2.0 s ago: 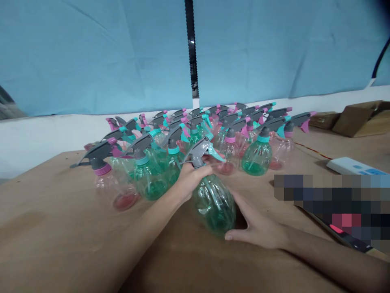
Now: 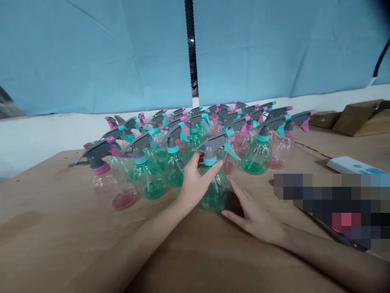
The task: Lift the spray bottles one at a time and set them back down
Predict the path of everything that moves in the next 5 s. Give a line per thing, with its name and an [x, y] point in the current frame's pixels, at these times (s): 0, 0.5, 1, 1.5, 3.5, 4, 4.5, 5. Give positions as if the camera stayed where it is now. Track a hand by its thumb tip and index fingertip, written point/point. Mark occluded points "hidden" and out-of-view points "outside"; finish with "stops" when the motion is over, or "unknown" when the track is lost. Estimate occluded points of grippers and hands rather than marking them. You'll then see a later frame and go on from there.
green spray bottle with teal trigger: [213, 177] [204, 155] stops
pink spray bottle with pink trigger: [230, 147] [230, 147] [230, 147] [230, 147] [230, 147] [230, 147] [228, 146] [225, 178]
left hand: [220, 163]/[214, 158] [207, 154]/[198, 142] [208, 221]/[210, 192] [208, 226]/[208, 198] unknown
right hand: [225, 212]/[226, 176] [226, 213]/[216, 190] [224, 214]/[215, 195] [224, 215]/[215, 197] [248, 191]/[234, 173] [223, 222]/[211, 201] [227, 214]/[215, 198] [238, 207]/[242, 174]

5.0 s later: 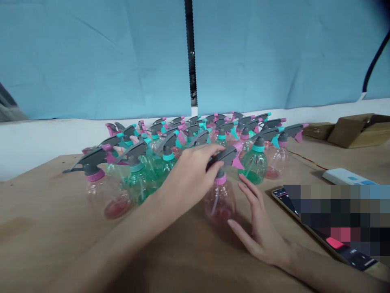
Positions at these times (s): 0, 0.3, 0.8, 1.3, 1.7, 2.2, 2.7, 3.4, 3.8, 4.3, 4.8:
pink spray bottle with pink trigger: [220, 189] [205, 198] [205, 195] [202, 197] [203, 198] [203, 198] [203, 197] [213, 199] [231, 173] [227, 167] [230, 166]
left hand: [220, 161]/[227, 151] [193, 164]/[198, 153] [200, 167]/[200, 160] [201, 176]/[209, 163] [201, 177]/[209, 163] [200, 177]/[207, 169] [201, 177]/[212, 159] [221, 180]/[229, 171] [229, 194]/[218, 164] [202, 233]/[210, 211] [204, 234]/[209, 212]
right hand: [233, 219]/[237, 185] [219, 243]/[225, 193] [219, 237]/[222, 192] [220, 239]/[219, 196] [219, 241]/[219, 196] [219, 243]/[218, 197] [219, 242]/[219, 196] [220, 241]/[227, 188] [232, 198]/[245, 170] [232, 202]/[222, 178] [228, 184]/[244, 160]

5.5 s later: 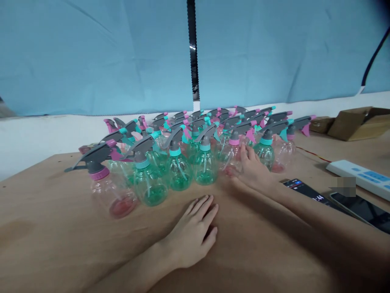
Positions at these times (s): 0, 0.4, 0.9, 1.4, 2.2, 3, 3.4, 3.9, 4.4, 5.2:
green spray bottle with teal trigger: [264, 151] [264, 151] [264, 151] [264, 151] [264, 151] [263, 152] [250, 165] [229, 187] [220, 189] [212, 199]
left hand: [216, 229]/[218, 207] [215, 232]/[213, 202] [215, 229]/[210, 200] unknown
right hand: [231, 167]/[241, 141] [223, 216]/[217, 188] [223, 228]/[211, 202] [223, 228]/[212, 203] [224, 227]/[213, 205] [266, 152]/[280, 131] unknown

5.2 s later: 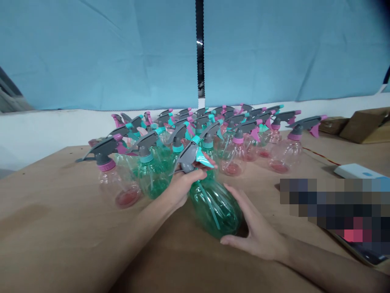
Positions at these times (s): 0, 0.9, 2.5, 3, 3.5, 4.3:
green spray bottle with teal trigger: [211, 195] [211, 193] hidden [267, 154] [266, 155] [263, 155]
left hand: [209, 173]/[213, 156] [210, 173]/[207, 162] unknown

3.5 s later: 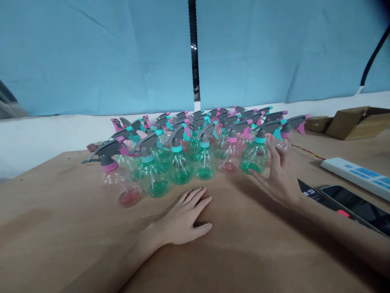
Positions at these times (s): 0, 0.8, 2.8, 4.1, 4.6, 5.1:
pink spray bottle with pink trigger: [282, 144] [282, 144] [282, 144] hidden hidden [304, 166]
left hand: [210, 228]/[211, 199] [210, 225]/[209, 195] [202, 210]/[207, 208] [201, 210]/[205, 211] [216, 206]/[223, 196] [258, 179]/[261, 166]

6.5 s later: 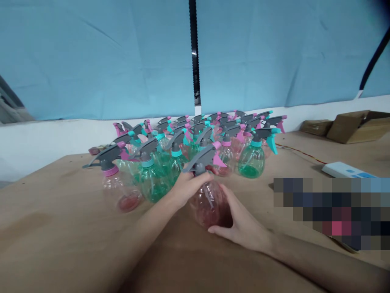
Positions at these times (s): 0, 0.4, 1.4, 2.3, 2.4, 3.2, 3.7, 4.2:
pink spray bottle with pink trigger: [207, 189] [208, 192] [208, 194] [208, 195] [208, 195] [266, 185] hidden hidden
left hand: [212, 175]/[218, 169] [206, 171]/[209, 151] [204, 174]/[211, 166] [205, 174]/[212, 155] [204, 173]/[209, 166] [222, 211]/[219, 178] [207, 215]/[216, 206] [206, 214]/[214, 206]
right hand: [213, 229]/[218, 183] [215, 229]/[217, 184] [214, 233]/[218, 185] [214, 234]/[217, 186] [215, 235]/[217, 186] [255, 208]/[262, 171] unknown

